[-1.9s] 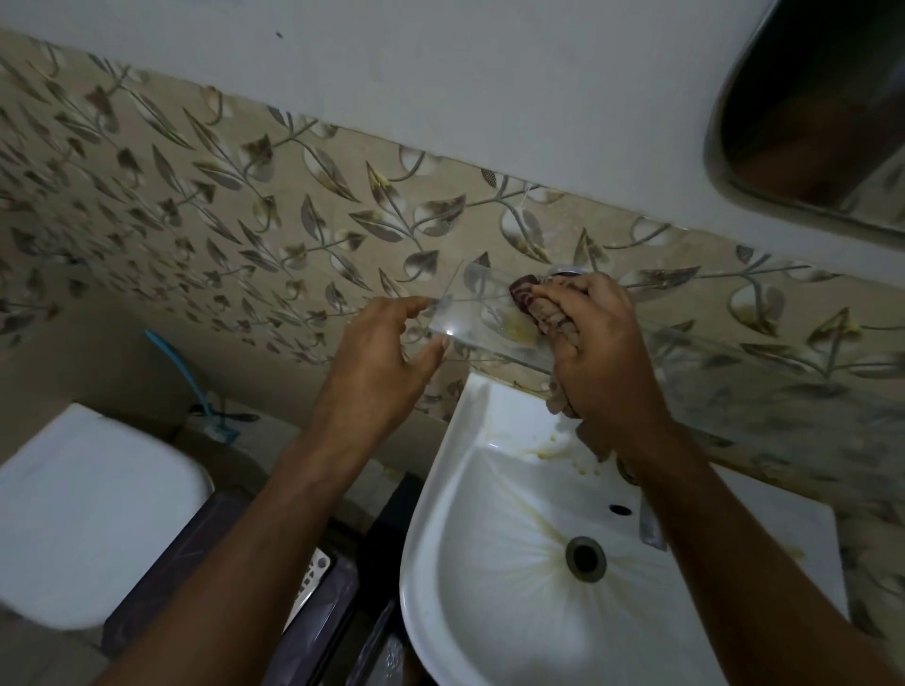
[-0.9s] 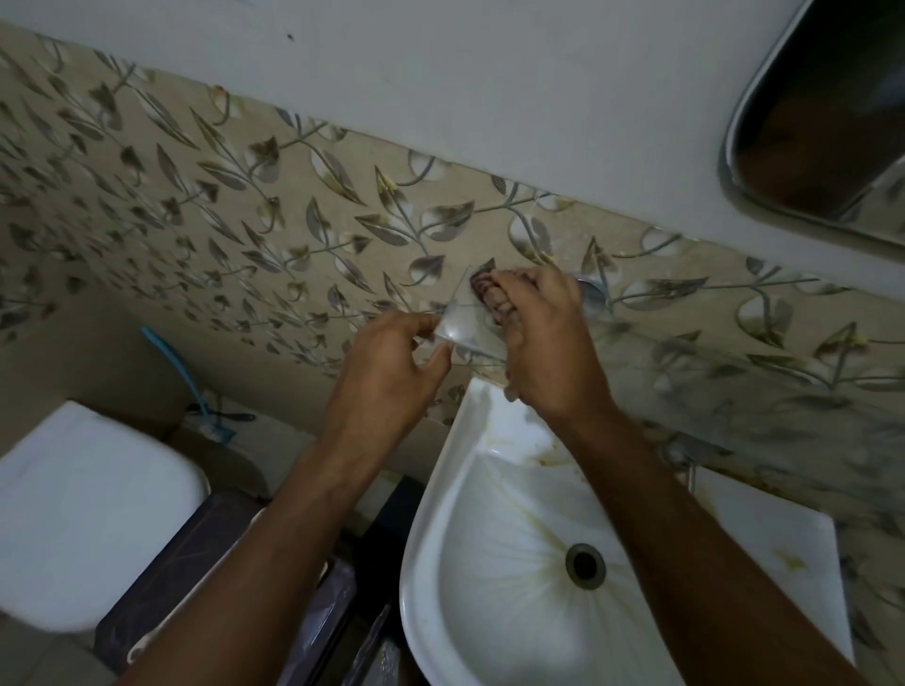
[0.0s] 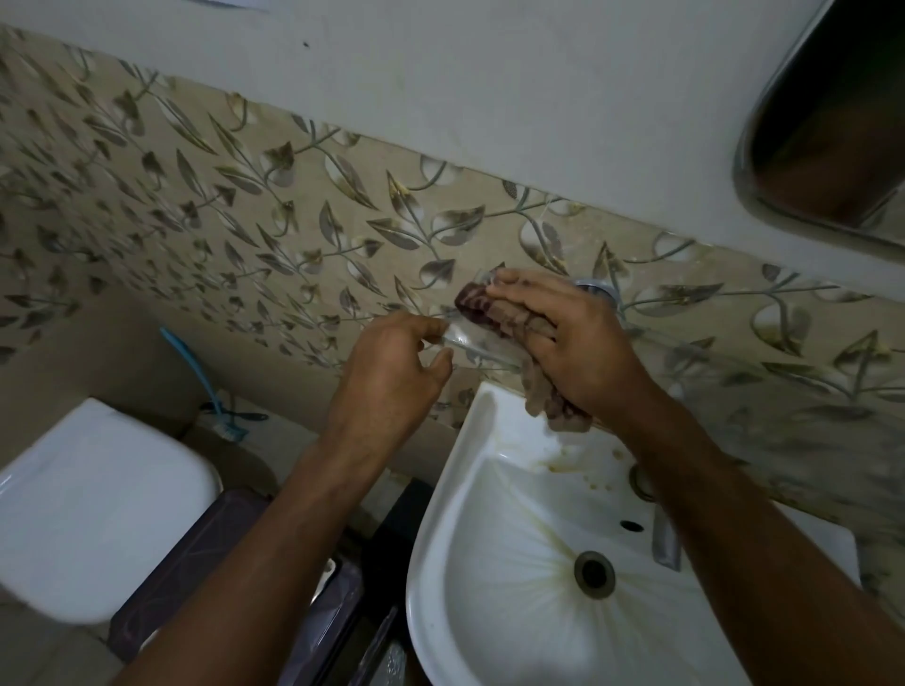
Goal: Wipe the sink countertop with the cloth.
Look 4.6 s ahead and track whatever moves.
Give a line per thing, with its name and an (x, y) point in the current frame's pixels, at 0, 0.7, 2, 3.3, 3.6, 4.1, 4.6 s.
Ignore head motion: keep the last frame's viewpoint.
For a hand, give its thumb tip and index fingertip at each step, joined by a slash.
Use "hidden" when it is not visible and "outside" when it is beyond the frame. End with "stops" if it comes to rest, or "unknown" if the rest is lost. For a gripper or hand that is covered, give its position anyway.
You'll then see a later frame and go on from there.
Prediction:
brown striped cloth: (518, 325) (443, 324) (835, 415) outside outside outside outside
left hand: (449, 344)/(447, 316) (432, 335)/(442, 345) (648, 363)/(665, 348) (887, 457)/outside (886, 480)/outside (892, 485)/outside (762, 401)/(784, 384)
right hand: (524, 326)/(497, 284) (472, 350)/(445, 305) (852, 439)/(851, 397) outside outside outside outside

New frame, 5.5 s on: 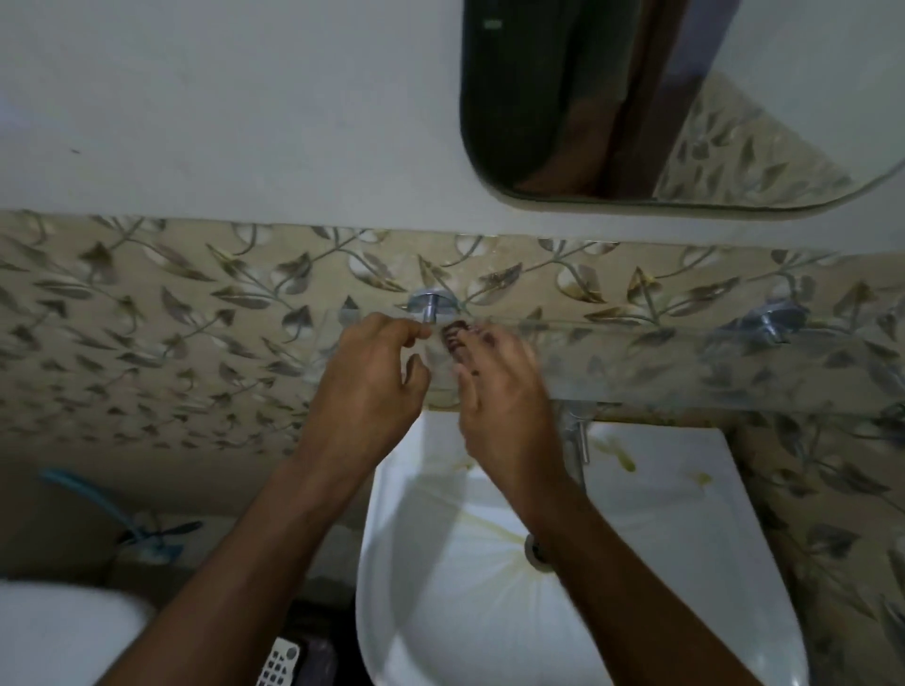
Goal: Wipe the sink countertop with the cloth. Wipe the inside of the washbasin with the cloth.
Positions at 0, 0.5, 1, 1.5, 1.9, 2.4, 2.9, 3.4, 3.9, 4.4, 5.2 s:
brown striped cloth: (457, 342) (350, 336) (312, 332) (321, 345) (346, 495) (468, 477) (458, 430) (494, 430) (479, 429) (373, 512) (489, 679)
left hand: (413, 358)/(425, 330) (284, 371)/(294, 329) (266, 373)/(272, 331) (242, 383)/(261, 329) (268, 462)/(291, 405) (353, 530)/(384, 483) (365, 517)/(394, 473) (388, 516)/(420, 475) (386, 511)/(404, 480) (343, 538)/(357, 508) (450, 638)/(474, 601)
right hand: (469, 366)/(466, 333) (371, 368)/(357, 323) (331, 350)/(317, 314) (326, 360)/(310, 322) (339, 491)/(320, 455) (502, 413)/(495, 421) (454, 433)/(483, 407) (476, 474)/(509, 422) (457, 476)/(487, 415) (387, 530)/(378, 493) (429, 682)/(419, 648)

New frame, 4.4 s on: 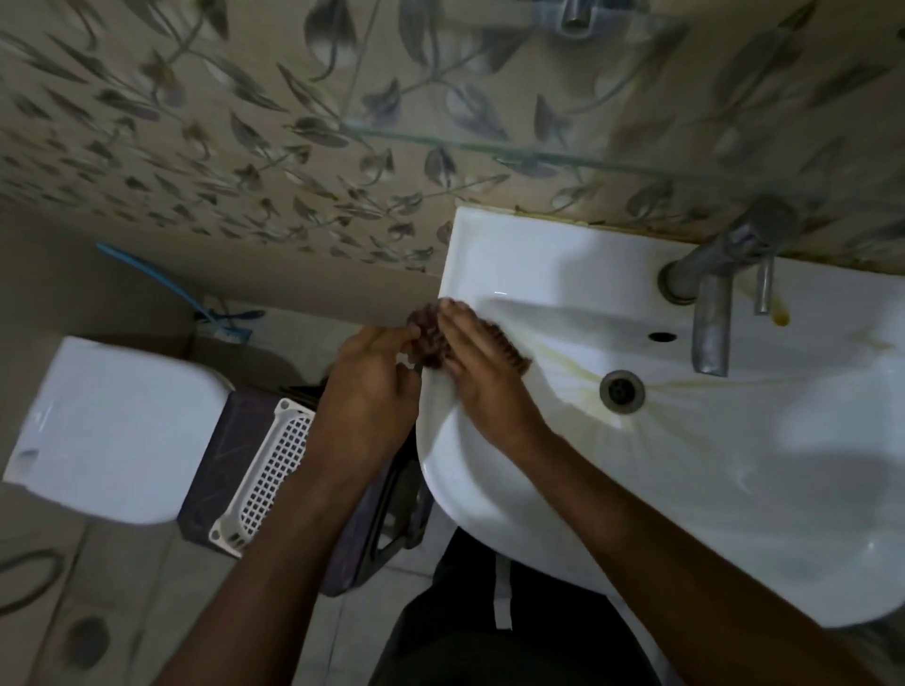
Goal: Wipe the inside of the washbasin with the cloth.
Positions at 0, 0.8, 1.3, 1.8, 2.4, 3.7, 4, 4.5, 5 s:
brown striped cloth: (438, 337) (556, 515) (718, 582) (833, 617) (844, 515) (863, 444) (870, 412) (821, 303) (804, 295)
left hand: (405, 365)/(421, 332) (527, 485)/(556, 451) (710, 578)/(722, 553) (775, 579)/(799, 562) (780, 551)/(819, 532) (790, 494)/(832, 466) (789, 472)/(827, 437) (783, 436)/(810, 392) (741, 439)/(762, 395)
right hand: (454, 357)/(445, 315) (493, 509)/(483, 476) (635, 563)/(628, 531) (747, 586)/(776, 550) (843, 559)/(903, 527) (835, 509)/outside (881, 463)/outside (813, 339)/(876, 300) (803, 301)/(842, 276)

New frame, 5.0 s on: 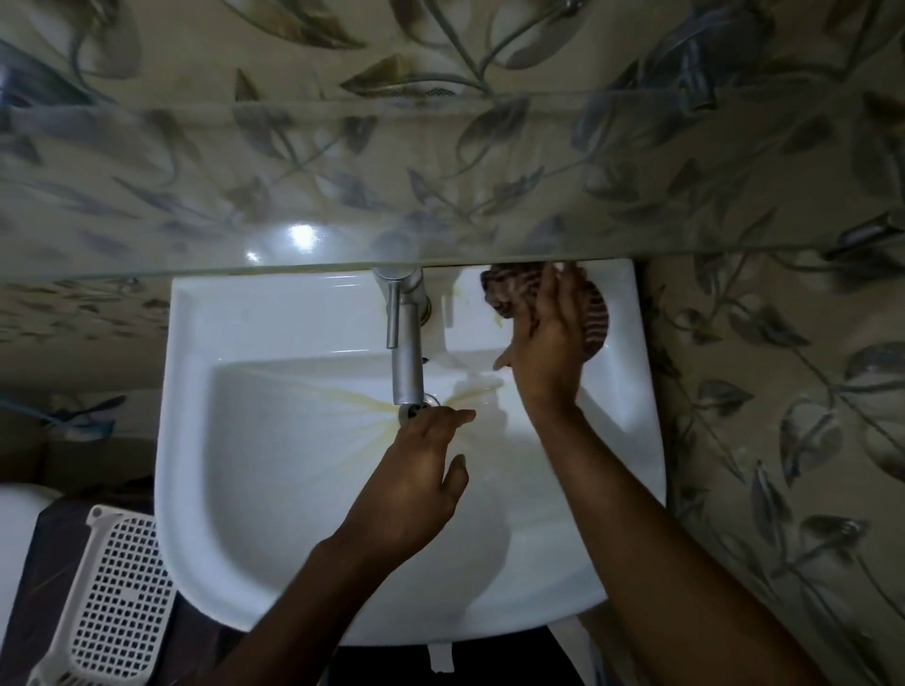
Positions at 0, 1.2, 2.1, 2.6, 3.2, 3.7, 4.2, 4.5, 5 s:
brown striped cloth: (523, 294) (467, 302) (468, 300) (459, 313) (454, 332) (460, 314) (460, 307) (539, 296) (533, 340)
left hand: (462, 455)/(476, 407) (426, 441)/(439, 399) (403, 412)/(407, 408) (388, 405)/(395, 379) (382, 410)/(389, 379) (347, 394)/(348, 355) (343, 392)/(344, 354) (342, 389)/(344, 351) (404, 403)/(406, 370)
right hand: (521, 301)/(550, 270) (484, 331)/(488, 283) (485, 329)/(497, 284) (472, 357)/(473, 303) (489, 358)/(459, 304) (456, 339)/(479, 290) (451, 336)/(457, 298) (530, 323)/(537, 291) (542, 381)/(533, 332)

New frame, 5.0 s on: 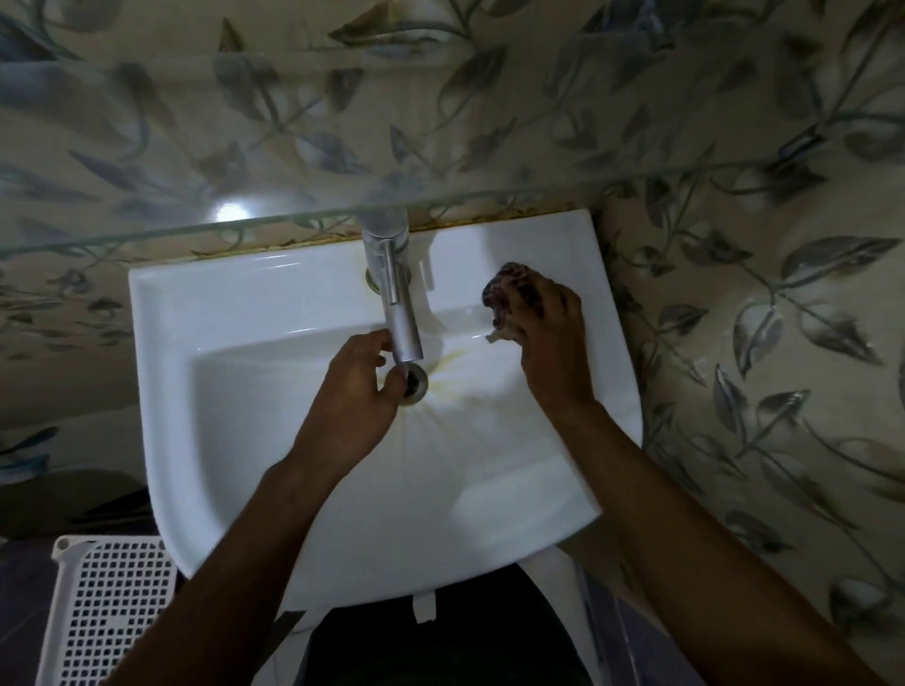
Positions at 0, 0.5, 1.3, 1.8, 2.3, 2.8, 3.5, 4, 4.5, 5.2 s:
brown striped cloth: (509, 294) (517, 349) (512, 406) (516, 438) (434, 475) (358, 498) (314, 515) (286, 487) (258, 429) (280, 448)
left hand: (403, 365)/(398, 334) (398, 387)/(393, 352) (392, 425)/(391, 390) (370, 434)/(371, 398) (317, 466)/(318, 425) (290, 477)/(291, 434) (238, 476)/(241, 432) (209, 473)/(211, 432) (187, 488)/(180, 441) (179, 490)/(158, 431)
right hand: (521, 332)/(509, 286) (541, 365)/(531, 339) (535, 460)/(536, 419) (521, 486)/(538, 448) (436, 507)/(449, 493) (354, 515)/(373, 506) (324, 526)/(326, 508) (294, 496)/(293, 476) (264, 434)/(265, 414) (291, 459)/(281, 438)

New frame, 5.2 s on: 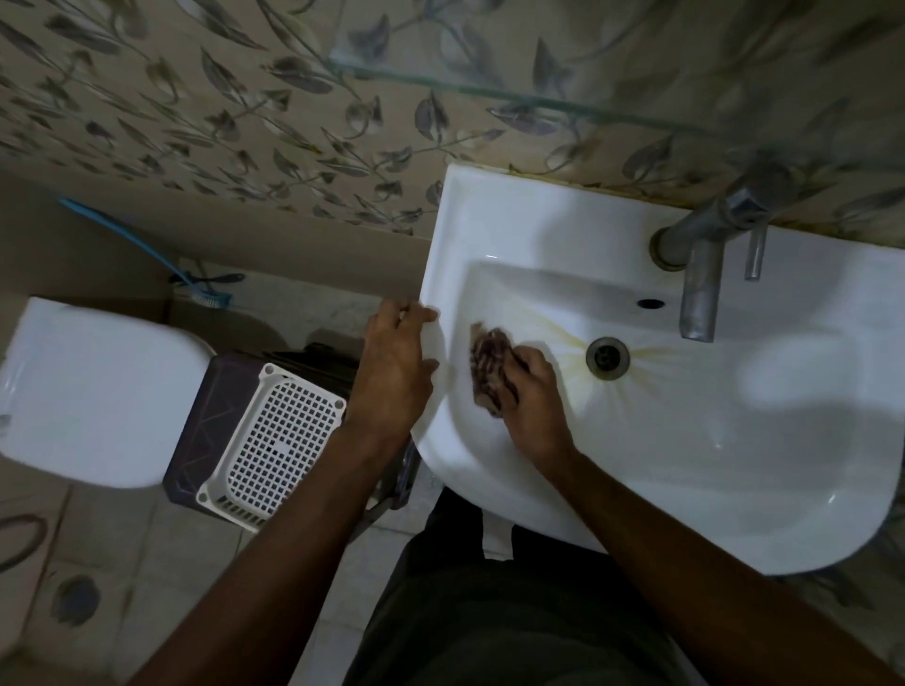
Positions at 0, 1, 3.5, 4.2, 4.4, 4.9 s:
brown striped cloth: (491, 368) (492, 329) (516, 369) (547, 409) (621, 407) (679, 400)
left hand: (428, 368)/(433, 312) (432, 366)/(424, 302) (527, 357)/(538, 319) (529, 361)/(540, 324) (538, 367)/(551, 329) (574, 387)/(586, 351)
right hand: (498, 382)/(494, 360) (494, 337)/(495, 323) (516, 370)/(519, 356) (553, 419)/(560, 397) (610, 428)/(641, 400) (677, 436)/(701, 412)

